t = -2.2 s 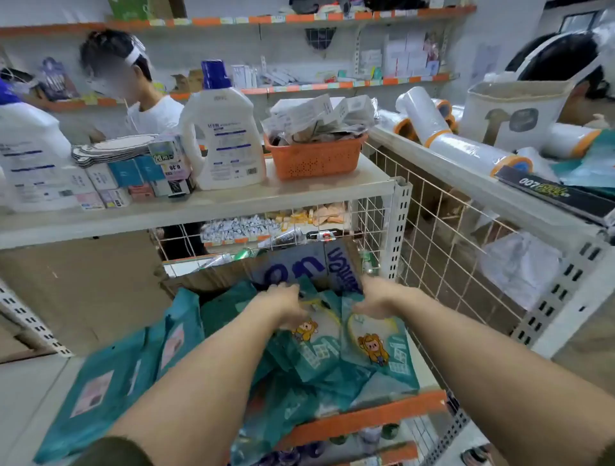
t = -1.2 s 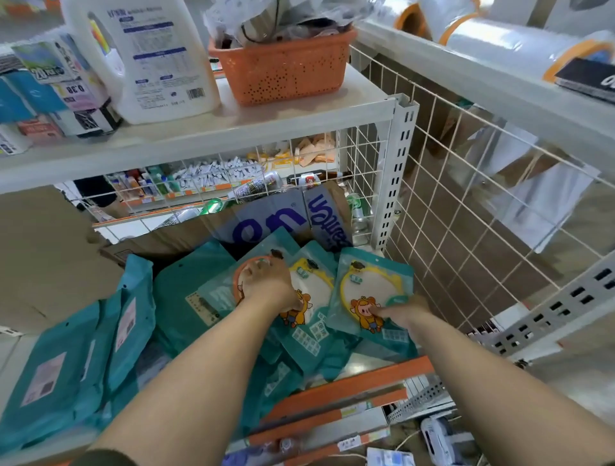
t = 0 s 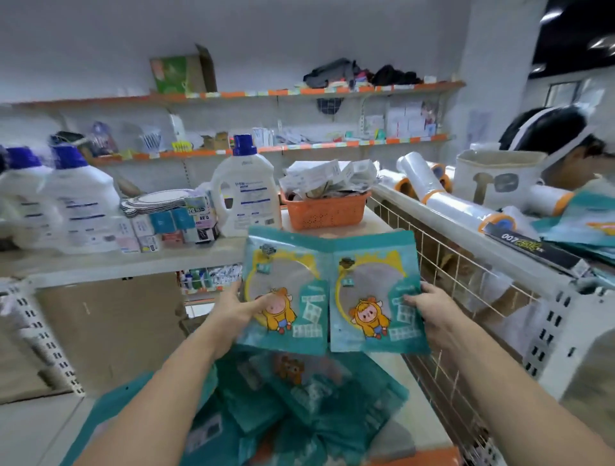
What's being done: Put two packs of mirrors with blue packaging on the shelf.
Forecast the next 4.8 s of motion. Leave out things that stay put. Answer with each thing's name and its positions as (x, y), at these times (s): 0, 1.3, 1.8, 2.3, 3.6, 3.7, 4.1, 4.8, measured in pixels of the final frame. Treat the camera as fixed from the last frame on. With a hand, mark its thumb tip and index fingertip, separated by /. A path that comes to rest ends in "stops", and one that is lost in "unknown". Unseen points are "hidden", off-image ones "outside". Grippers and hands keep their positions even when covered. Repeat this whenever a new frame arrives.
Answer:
teal mirror pack with yellow rim: (285, 291) (236, 298) (71, 393) outside outside outside outside outside
teal mirror pack with yellow rim: (377, 292) (367, 287) (266, 317) outside outside outside outside outside
left hand: (276, 300)/(265, 285) (211, 321)/(209, 298) (31, 431)/(19, 409) outside unknown
right hand: (404, 303)/(398, 290) (402, 289)/(393, 288) (293, 313)/(291, 305) outside outside outside outside outside

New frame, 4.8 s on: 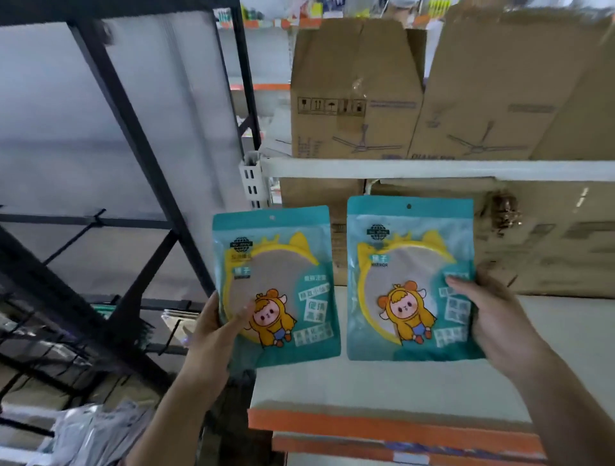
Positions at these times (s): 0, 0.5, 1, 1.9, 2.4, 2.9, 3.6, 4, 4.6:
teal mirror pack with yellow rim: (277, 286) (290, 271) (306, 309) (313, 327) (313, 327) (295, 326) hidden hidden hidden
teal mirror pack with yellow rim: (413, 279) (409, 281) (399, 318) (392, 328) (393, 328) (360, 316) (318, 325) stops
left hand: (254, 304)/(248, 286) (264, 285)/(265, 274) (289, 317)/(287, 310) (300, 331)/(280, 323) (303, 331)/(285, 324) (278, 335)/(269, 317) (274, 359)/(269, 334) (275, 363)/(271, 339) (282, 373)/(281, 350)
right hand: (446, 279)/(440, 273) (441, 279)/(436, 274) (425, 314)/(419, 313) (419, 324)/(412, 325) (420, 326)/(413, 324) (385, 311)/(379, 313) (343, 318)/(346, 328) (340, 318)/(345, 326) (335, 326)/(342, 330)

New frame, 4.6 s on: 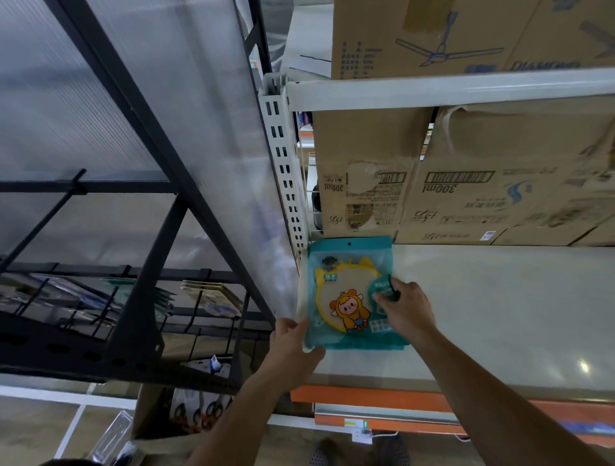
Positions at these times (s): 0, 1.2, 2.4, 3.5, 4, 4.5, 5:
teal mirror pack with yellow rim: (352, 293) (354, 314) (354, 314) hidden hidden hidden hidden
left hand: (322, 347)/(316, 320) (323, 306)/(316, 263) unknown
right hand: (376, 292)/(383, 296) (423, 302)/(435, 263) unknown

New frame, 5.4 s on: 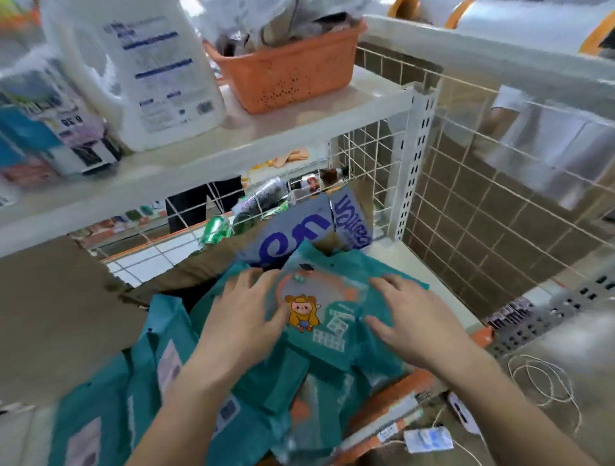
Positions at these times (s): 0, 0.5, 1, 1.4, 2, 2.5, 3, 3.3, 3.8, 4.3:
teal mirror pack with orange rim: (315, 306) (315, 306) (315, 306) (309, 304) (322, 269) (297, 278) (266, 298) (249, 304) (174, 325) outside
left hand: (288, 298)/(279, 265) (279, 302)/(268, 272) (278, 315)/(269, 285) (272, 319)/(264, 288) (238, 315)/(224, 283) (207, 332)/(194, 292) (161, 362)/(158, 319) (145, 368)/(142, 325) (72, 441)/(56, 402) outside
right hand: (362, 313)/(369, 275) (349, 305)/(352, 269) (356, 314)/(358, 285) (344, 297)/(351, 317) (344, 272)/(341, 266) (317, 267)/(316, 274) (283, 289)/(282, 299) (268, 294)/(266, 300) (184, 307)/(182, 313) outside

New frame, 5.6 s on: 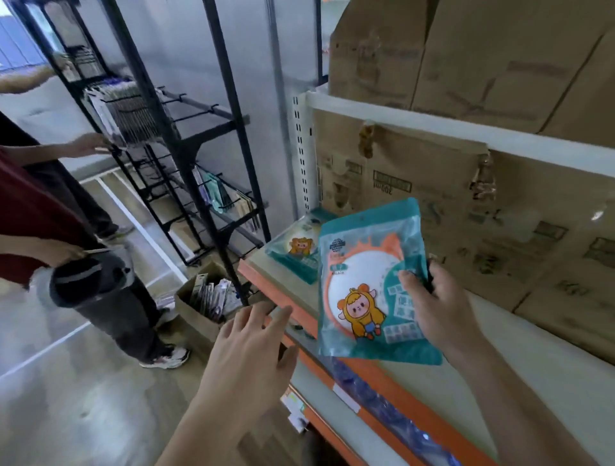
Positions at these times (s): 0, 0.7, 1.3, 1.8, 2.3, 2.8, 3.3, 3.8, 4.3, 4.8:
teal mirror pack with orange rim: (373, 285) (334, 238) (316, 241) (317, 247) (317, 248) (323, 241) stops
left hand: (293, 355)/(289, 311) (275, 224)/(283, 204) (270, 219)/(281, 208) (270, 218)/(281, 207) (273, 219)/(285, 207) (270, 212)/(283, 198) (239, 190)/(254, 168) (217, 223)/(235, 196) (239, 238)/(264, 213) (324, 430)/(385, 429)
right hand: (403, 274)/(405, 287) (348, 223)/(345, 228) (327, 233)/(324, 240) (331, 238)/(334, 248) (330, 241)/(334, 250) (307, 224)/(323, 225) (250, 198)/(280, 171) (234, 243)/(271, 217) (243, 259)/(283, 236) outside

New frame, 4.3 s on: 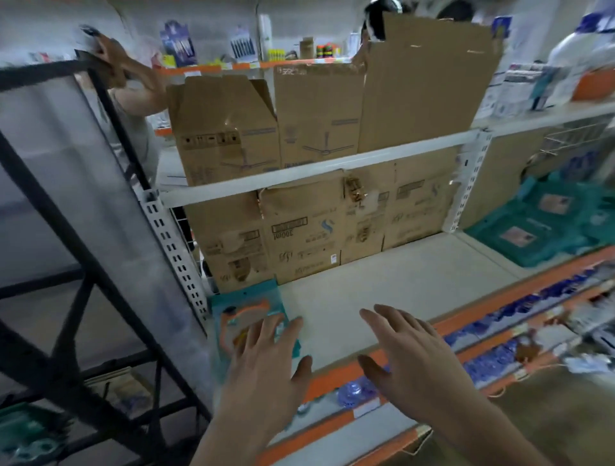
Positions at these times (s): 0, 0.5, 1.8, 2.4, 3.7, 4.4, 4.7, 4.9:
teal mirror pack with orange rim: (554, 202) (554, 202) (554, 202) (554, 202) (591, 193) (510, 230) (480, 263) (476, 268)
left hand: (311, 353)/(305, 309) (518, 351)/(518, 314) outside outside (583, 201)/(563, 189) (522, 220)/(500, 205) (513, 241)/(491, 230) (512, 249)/(490, 237)
right hand: (357, 352)/(359, 301) (593, 383)/(598, 346) outside outside outside (535, 209)/(543, 210) (507, 263)/(501, 264) (505, 271)/(501, 271)

